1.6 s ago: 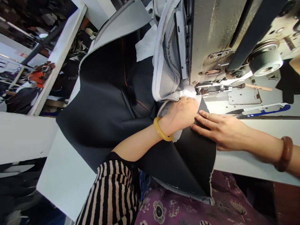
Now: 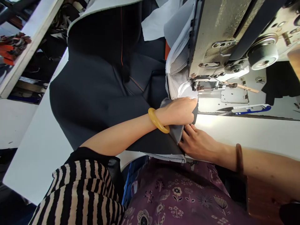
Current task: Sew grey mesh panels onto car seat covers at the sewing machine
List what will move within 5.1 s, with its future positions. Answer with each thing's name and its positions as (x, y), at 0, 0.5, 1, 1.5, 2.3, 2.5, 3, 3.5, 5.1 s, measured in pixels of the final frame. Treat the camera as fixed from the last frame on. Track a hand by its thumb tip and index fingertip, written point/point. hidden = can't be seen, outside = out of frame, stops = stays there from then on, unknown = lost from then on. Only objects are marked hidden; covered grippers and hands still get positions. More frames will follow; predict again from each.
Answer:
black and grey car seat cover: (126, 78) (127, 71) (128, 70) (130, 66) (140, 81) (142, 82) (142, 79) (141, 75) (148, 66)
left hand: (185, 112)/(190, 111) (186, 112)/(189, 107) (186, 107)/(189, 108) (156, 121)/(165, 101) (196, 134)/(186, 136) (178, 125)/(185, 115) (185, 112)/(189, 114) (188, 106)/(188, 109) (183, 88)/(185, 93)
right hand: (181, 140)/(179, 137) (177, 138)/(177, 131) (173, 141)/(180, 129) (179, 129)/(186, 123) (184, 135)/(179, 133) (183, 140)/(177, 132) (185, 138)/(177, 132) (190, 127)/(182, 122) (191, 116)/(185, 108)

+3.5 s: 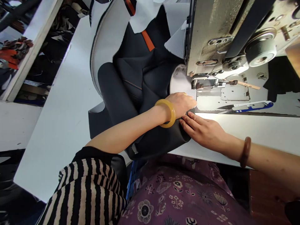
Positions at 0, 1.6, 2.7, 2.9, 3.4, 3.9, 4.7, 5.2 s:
black and grey car seat cover: (140, 75) (146, 66) (143, 65) (141, 65) (137, 65) (137, 66) (144, 83) (144, 73)
left hand: (187, 105)/(188, 108) (182, 87)/(185, 91) (186, 95)/(184, 98) (194, 108)/(187, 104) (194, 92)/(189, 91) (186, 95)/(189, 91) (187, 160)/(183, 158) (179, 87)/(186, 89)
right hand: (189, 126)/(182, 121) (191, 115)/(184, 107) (190, 110)/(185, 106) (196, 101)/(193, 99) (198, 93)/(195, 93) (200, 92)/(196, 89) (192, 115)/(188, 104) (193, 116)/(186, 105)

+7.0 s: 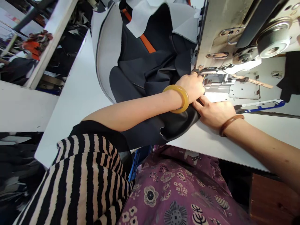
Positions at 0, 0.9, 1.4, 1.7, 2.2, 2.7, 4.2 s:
black and grey car seat cover: (150, 72) (157, 81) (120, 97) (114, 120) (131, 122) (134, 114) (129, 126)
right hand: (200, 109)/(190, 100) (195, 122)/(181, 107) (192, 119)/(182, 106) (189, 119)/(181, 106) (188, 121)/(181, 110) (185, 122)/(182, 109) (189, 117)/(183, 110)

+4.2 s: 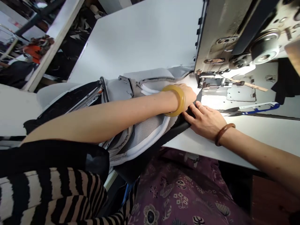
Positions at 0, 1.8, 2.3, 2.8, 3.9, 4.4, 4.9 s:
black and grey car seat cover: (129, 128) (116, 117) (123, 124) (131, 118) (125, 107) (117, 111) (125, 113)
left hand: (184, 106)/(189, 104) (178, 112)/(186, 106) (181, 110)/(181, 112) (186, 122)/(187, 122) (193, 105)/(194, 103) (183, 115)/(193, 99) (115, 116)/(132, 113)
right hand: (188, 119)/(182, 111) (188, 133)/(178, 125) (186, 136)/(180, 126) (190, 137)/(185, 137) (195, 118)/(189, 118) (193, 120)/(184, 114) (196, 122)/(179, 117)

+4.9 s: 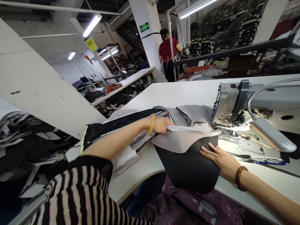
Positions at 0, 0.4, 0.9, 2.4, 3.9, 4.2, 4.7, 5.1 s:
black and grey car seat cover: (162, 134) (158, 133) (156, 132) (171, 127) (169, 127) (169, 125) (168, 126) (168, 128)
left hand: (161, 133)/(170, 135) (187, 132)/(193, 129) (199, 130)/(205, 123) (208, 143)/(208, 143) (211, 140)/(213, 139) (211, 138)/(212, 138) (213, 138)/(213, 139) (212, 136)/(215, 136)
right hand: (214, 160)/(199, 152) (209, 163)/(195, 152) (207, 164)/(195, 152) (205, 159)/(199, 153) (212, 154)/(204, 149) (212, 154)/(204, 149) (213, 154)/(203, 146) (212, 157)/(204, 149)

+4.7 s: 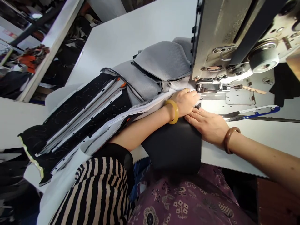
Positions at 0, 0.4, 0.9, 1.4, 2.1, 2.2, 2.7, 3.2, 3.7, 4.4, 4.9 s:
black and grey car seat cover: (130, 103) (130, 107) (134, 108) (135, 108) (130, 106) (129, 105) (129, 102) (130, 100) (130, 99) (111, 112) (122, 113)
left hand: (195, 100)/(194, 101) (194, 100)/(198, 97) (189, 109)/(187, 112) (187, 110)/(189, 104) (191, 110)/(194, 103) (191, 108)/(194, 102) (191, 106)/(192, 104) (195, 101)/(193, 101) (195, 99)/(194, 101) (61, 136)/(72, 119) (113, 113)/(114, 102)
right hand: (195, 123)/(184, 116) (194, 126)/(185, 119) (194, 127)/(186, 122) (195, 128)/(186, 120) (196, 128)/(187, 121) (197, 127)/(188, 119) (198, 124)/(186, 115) (198, 121)/(187, 113) (198, 119)/(188, 110) (192, 145)/(181, 128) (195, 164)/(175, 155)

